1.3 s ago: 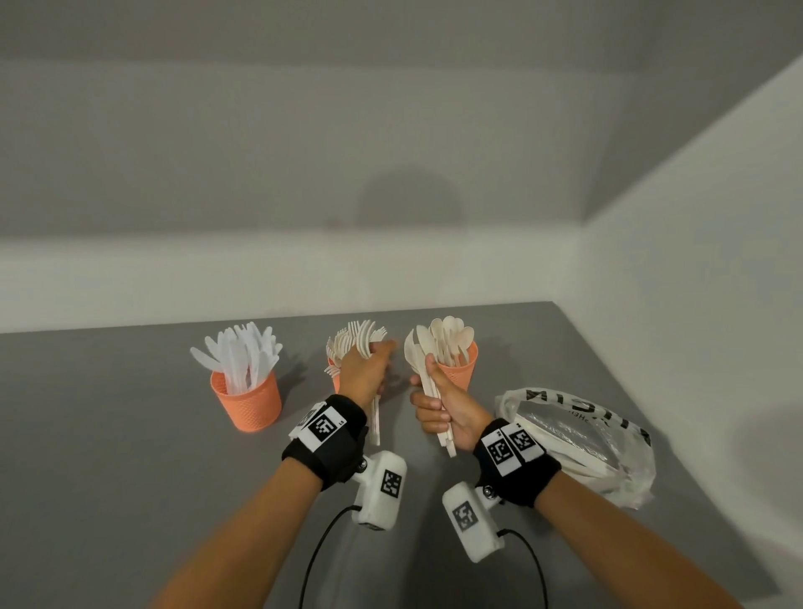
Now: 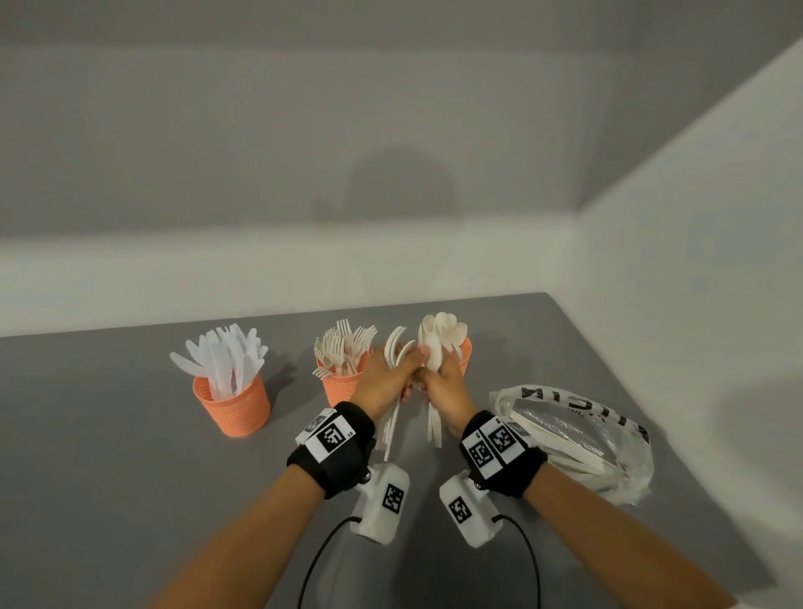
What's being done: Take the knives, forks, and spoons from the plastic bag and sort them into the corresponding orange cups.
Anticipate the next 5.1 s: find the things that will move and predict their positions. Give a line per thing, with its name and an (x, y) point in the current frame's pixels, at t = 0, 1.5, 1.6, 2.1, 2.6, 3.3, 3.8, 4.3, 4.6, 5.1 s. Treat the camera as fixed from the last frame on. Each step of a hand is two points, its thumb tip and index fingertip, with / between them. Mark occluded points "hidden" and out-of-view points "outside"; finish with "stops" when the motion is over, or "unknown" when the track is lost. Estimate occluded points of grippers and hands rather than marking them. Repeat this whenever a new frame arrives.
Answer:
clear plastic bag with black lettering: (580, 441) (580, 441) (580, 441) (580, 441) (549, 453) (559, 462) (562, 455) (569, 449) (573, 449) (585, 458)
bunch of white plastic forks: (394, 383) (348, 334) (354, 337) hidden hidden hidden hidden hidden hidden hidden
bunch of white plastic spoons: (433, 379) (442, 333) (440, 334) hidden hidden hidden hidden hidden hidden hidden
left hand: (425, 347)/(421, 370) (355, 324)/(340, 299) (354, 325)/(345, 294) (383, 330)/(354, 311) (442, 322)/(435, 296) (515, 428)/(513, 414) (513, 412)/(510, 400) (513, 404)/(502, 383) (519, 402)/(505, 383) (522, 414)/(511, 396)
right hand: (415, 364)/(409, 362) (454, 319)/(449, 308) (453, 314)/(444, 316) (421, 328)/(435, 309) (497, 356)/(503, 373) (532, 472)/(529, 416) (542, 460)/(547, 450) (555, 445)/(549, 432) (559, 447)/(552, 430) (562, 468)/(567, 454)

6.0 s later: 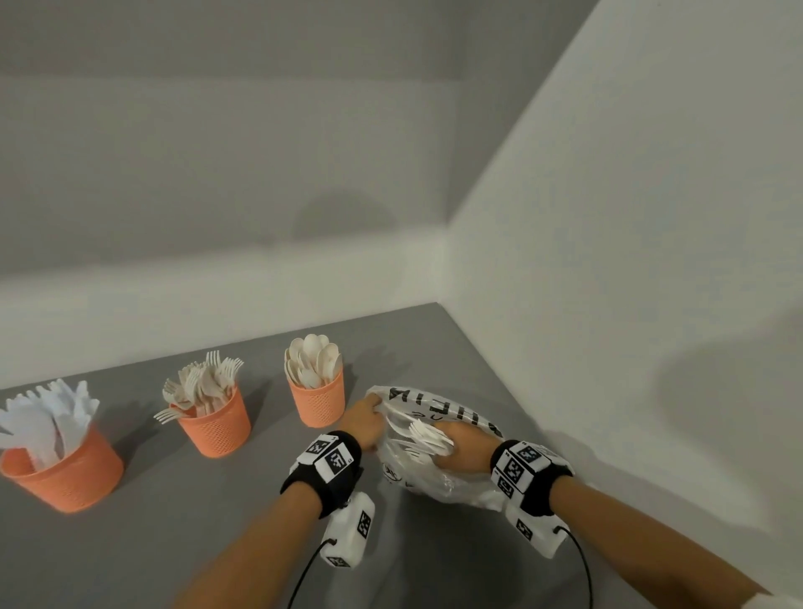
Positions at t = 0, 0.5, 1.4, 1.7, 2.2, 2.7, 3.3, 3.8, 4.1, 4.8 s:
bunch of mixed white cutlery: (429, 437) (417, 427) (442, 332) (339, 345) (235, 382) (202, 399) (202, 418) (213, 427) (203, 427) (216, 447)
few white plastic knives: hidden hidden hidden hidden hidden hidden hidden (78, 355) (124, 427) (73, 365)
left hand: (375, 413)/(382, 397) (373, 410)/(382, 402) (344, 378)/(361, 379) (310, 390)/(336, 401) (222, 405)/(244, 409) (216, 423)/(221, 444) (187, 390)/(177, 400) (64, 346)/(66, 348) (156, 389)/(155, 406) (34, 344)/(56, 339)
right hand: (433, 458)/(420, 432) (417, 447)/(408, 425) (418, 315)/(424, 328) (313, 337)/(323, 347) (195, 385)/(207, 376) (149, 407)/(153, 418) (178, 422)/(195, 391) (191, 420)/(180, 424) (194, 396)/(156, 420) (192, 432)/(169, 463)

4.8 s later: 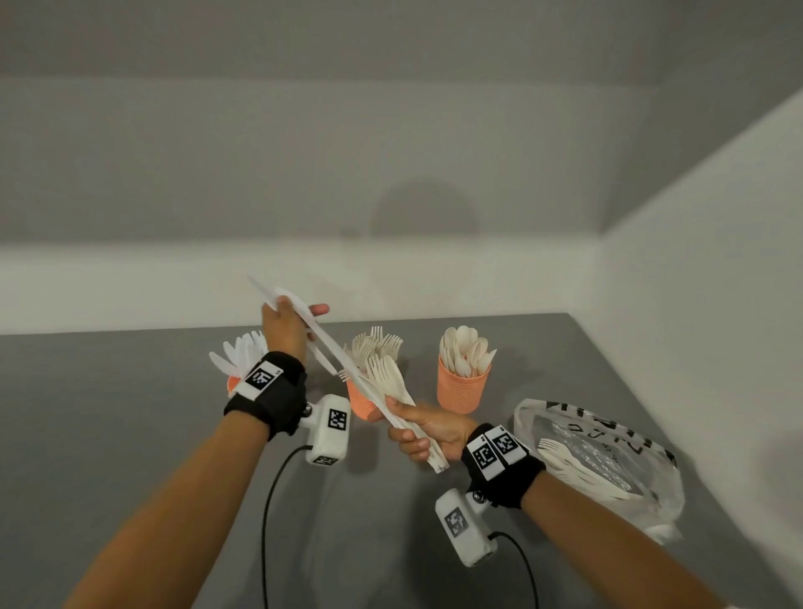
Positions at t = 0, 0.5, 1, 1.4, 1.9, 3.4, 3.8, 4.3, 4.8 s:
bunch of mixed white cutlery: (406, 412) (399, 396) (370, 402) (364, 402) (353, 394) (389, 403) (426, 412) (439, 409) (439, 402)
few white plastic knives: (301, 320) (335, 393) (315, 393) (228, 373) (202, 320) hidden hidden hidden hidden
bunch of white plastic forks: hidden hidden hidden hidden hidden hidden (372, 365) (399, 383) (393, 379)
left hand: (282, 299)/(292, 297) (343, 363)/(357, 375) (330, 373)/(338, 387) (227, 338)/(245, 347) (212, 299)/(226, 331) (368, 362)/(396, 370) (340, 321)/(358, 318) (412, 363)/(417, 368) (408, 373)/(409, 373)
right hand: (388, 394)/(370, 416) (386, 368)/(364, 382) (353, 379)/(337, 400) (347, 388)/(342, 401) (340, 373)/(326, 386) (374, 373)/(356, 401) (401, 395)/(391, 400) (421, 391)/(413, 392) (430, 378)/(418, 386)

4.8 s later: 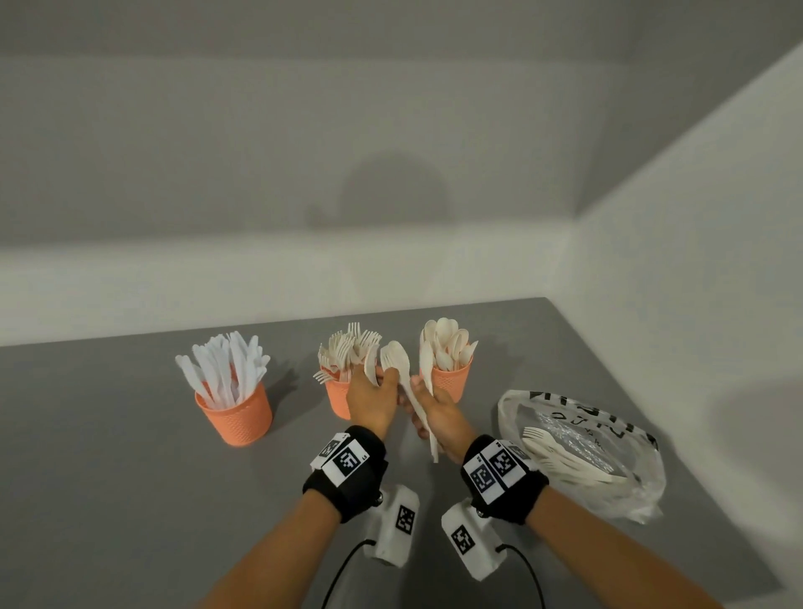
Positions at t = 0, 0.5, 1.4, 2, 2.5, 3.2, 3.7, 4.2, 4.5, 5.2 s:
clear plastic bag with black lettering: (583, 452) (583, 452) (583, 452) (583, 452) (583, 452) (583, 452) (583, 452) (557, 455) (571, 454) (569, 459)
bunch of mixed white cutlery: (422, 399) (427, 391) (439, 362) (479, 308) (453, 330) hidden hidden hidden hidden hidden
bunch of white plastic forks: (373, 379) (377, 393) (394, 355) (311, 325) (335, 345) hidden hidden hidden hidden hidden
bunch of white spoons and forks: (566, 456) (566, 456) (566, 456) hidden hidden hidden hidden hidden (552, 446) (551, 446)
left hand: (388, 372)/(389, 371) (364, 355)/(383, 374) (430, 334)/(415, 340) (301, 286)/(322, 322) (340, 324)/(338, 344) (353, 339)/(349, 335) (366, 338)/(342, 318) (451, 346)/(455, 328) (518, 412)/(523, 407) (523, 421)/(526, 425)
right hand: (411, 376)/(399, 384) (421, 371)/(411, 390) (421, 351)/(413, 353) (477, 286)/(471, 308) (446, 310)/(449, 333) (430, 314)/(438, 315) (419, 334)/(440, 310) (509, 376)/(515, 397) (569, 472)/(566, 443) (544, 479)/(546, 460)

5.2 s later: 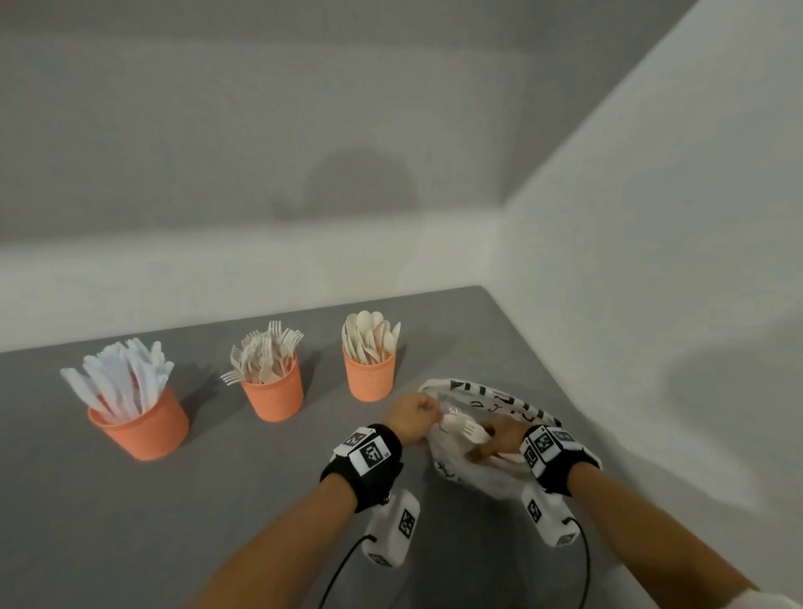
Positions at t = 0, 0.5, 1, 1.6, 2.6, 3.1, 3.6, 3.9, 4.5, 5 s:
clear plastic bag with black lettering: (487, 442) (496, 431) (493, 420) (502, 443) stops
bunch of white spoons and forks: (472, 431) (498, 417) (510, 380) (353, 332) (218, 434) (237, 424) (251, 425) (257, 424) (252, 420) (259, 412)
bunch of white plastic forks: hidden hidden hidden hidden hidden hidden (229, 403) (207, 412) (218, 411) (197, 404)
left hand: (440, 409)/(444, 412) (447, 394)/(452, 405) (453, 393)/(459, 378) (330, 378)/(362, 394) (259, 398)/(255, 396) (253, 380)/(252, 380) (208, 369)/(212, 381) (226, 370)/(219, 389) (231, 380)/(240, 392) (157, 357)/(196, 378)
right hand: (463, 464)/(468, 445) (490, 440)/(487, 422) (482, 382)/(488, 376) (352, 312)/(356, 327) (228, 452)/(215, 463) (239, 404)/(235, 429) (247, 400)/(230, 412) (251, 412)/(234, 423) (245, 414)/(231, 431) (249, 419)/(251, 425)

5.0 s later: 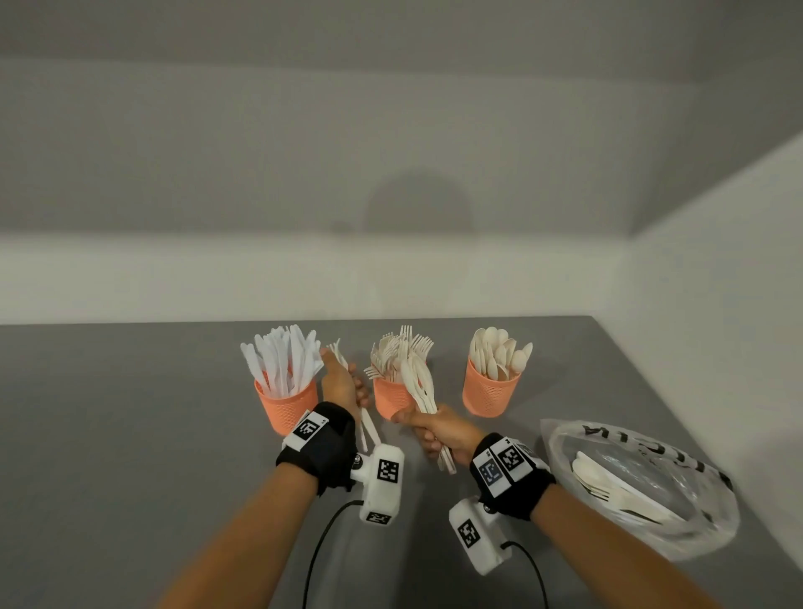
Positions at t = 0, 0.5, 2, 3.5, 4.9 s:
bunch of white spoons and forks: (427, 408) (420, 404) (412, 397) (433, 412) (558, 342)
bunch of white plastic forks: (354, 392) (377, 385) (381, 374) (370, 403) (388, 336)
left hand: (325, 344)/(356, 368) (401, 384)/(392, 375) (410, 359)/(398, 367) (402, 369)/(398, 391) (409, 316)/(415, 342)
right hand: (397, 414)/(398, 420) (396, 406)/(402, 414) (412, 406)/(408, 377) (432, 382)/(403, 405) (546, 314)/(559, 332)

